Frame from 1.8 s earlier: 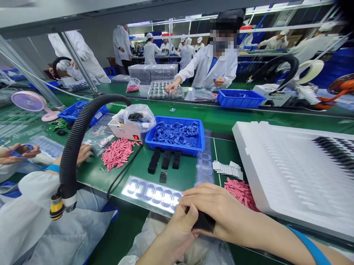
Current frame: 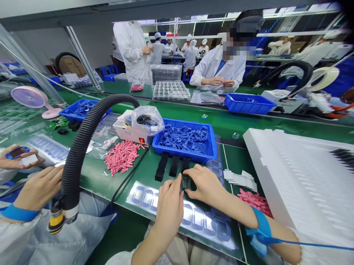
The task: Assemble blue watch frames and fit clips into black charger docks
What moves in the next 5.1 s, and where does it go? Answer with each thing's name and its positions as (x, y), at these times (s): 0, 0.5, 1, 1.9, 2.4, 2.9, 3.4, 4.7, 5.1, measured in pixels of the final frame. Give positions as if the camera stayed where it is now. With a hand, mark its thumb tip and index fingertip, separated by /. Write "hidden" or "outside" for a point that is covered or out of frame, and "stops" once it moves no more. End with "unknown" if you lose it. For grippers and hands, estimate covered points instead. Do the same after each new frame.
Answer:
left hand: (180, 192)/(183, 175) (180, 189)/(182, 172) (180, 189)/(181, 170) (163, 210)/(169, 200) (161, 204)/(168, 195) (167, 202)/(173, 194) (168, 186)/(175, 179) (173, 174)/(174, 170) (172, 174)/(170, 174)
right hand: (188, 187)/(184, 175) (190, 191)/(194, 182) (188, 190)/(191, 184) (170, 189)/(174, 181) (172, 179)/(175, 175) (176, 173)/(181, 169) (190, 192)/(196, 189) (193, 196)/(198, 194) (181, 192)/(186, 182)

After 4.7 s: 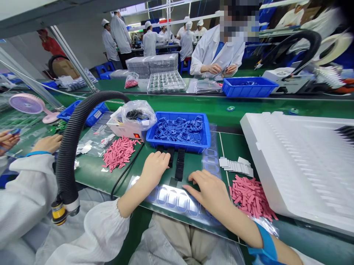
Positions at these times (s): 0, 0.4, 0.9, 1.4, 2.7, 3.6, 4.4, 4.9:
stack of black rectangular panels: (179, 172) (179, 172) (179, 172) (179, 172) (174, 168) (179, 163) (179, 163) hidden
left hand: (167, 166)/(168, 162) (166, 166)/(165, 166) (171, 180)/(172, 179) (174, 177)/(175, 176) (162, 190)/(165, 188) (170, 170)/(174, 163) unknown
right hand: (186, 185)/(191, 183) (175, 182)/(179, 173) (175, 181)/(181, 171) (180, 178)/(184, 170) (167, 171)/(168, 164) (181, 170)/(186, 171) outside outside

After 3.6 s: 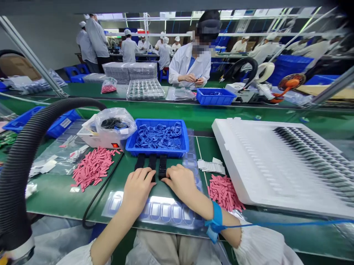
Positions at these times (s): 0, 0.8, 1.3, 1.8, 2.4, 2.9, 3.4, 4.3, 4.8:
white ridged spacer strip: hidden (350, 160) (350, 160) (353, 154) (348, 153) outside (320, 149) (312, 142) (312, 142)
white ridged spacer strip: hidden (278, 159) (278, 159) (278, 159) (278, 159) (278, 159) (278, 159) (278, 151) (271, 152)
right hand: (164, 179)/(169, 179) (344, 185)/(343, 182) outside outside outside outside outside (326, 178)/(309, 164) (309, 179)/(308, 161)

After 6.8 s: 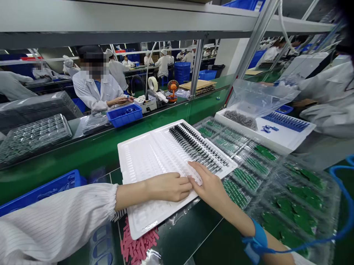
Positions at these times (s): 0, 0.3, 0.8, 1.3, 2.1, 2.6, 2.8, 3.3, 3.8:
left hand: (183, 190)/(184, 195) (182, 197)/(182, 195) (160, 150)/(163, 142) (164, 152)/(162, 139) (192, 192)/(194, 189) (191, 183)/(195, 175) (193, 181)/(196, 163) (195, 176)/(197, 168) (199, 206)/(204, 177)
right hand: (191, 174)/(188, 163) (191, 175)/(188, 164) (190, 176)/(187, 164) (187, 176)/(186, 162) (203, 186)/(198, 182) (195, 195)/(194, 186) (194, 199)/(194, 185) (195, 198)/(199, 185) (206, 188)/(203, 183)

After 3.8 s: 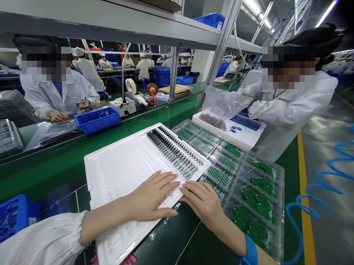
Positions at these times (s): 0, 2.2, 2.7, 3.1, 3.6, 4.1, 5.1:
right hand: (183, 195)/(181, 191) (185, 170)/(184, 168) (179, 216)/(174, 207) outside (182, 164)/(179, 163) (181, 164)/(178, 163) (174, 181)/(171, 176)

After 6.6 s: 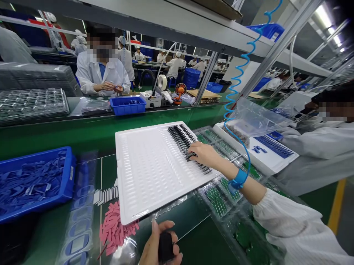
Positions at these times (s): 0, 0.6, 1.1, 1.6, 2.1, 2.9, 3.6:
stack of black rectangular panels: (165, 247) (164, 237) (147, 261) outside outside outside outside
left hand: (161, 214)/(170, 224) (160, 215)/(167, 217) (137, 247)/(158, 236) outside outside outside outside
right hand: (191, 157)/(189, 155) (183, 183)/(178, 177) (154, 252)/(146, 252) outside outside outside outside

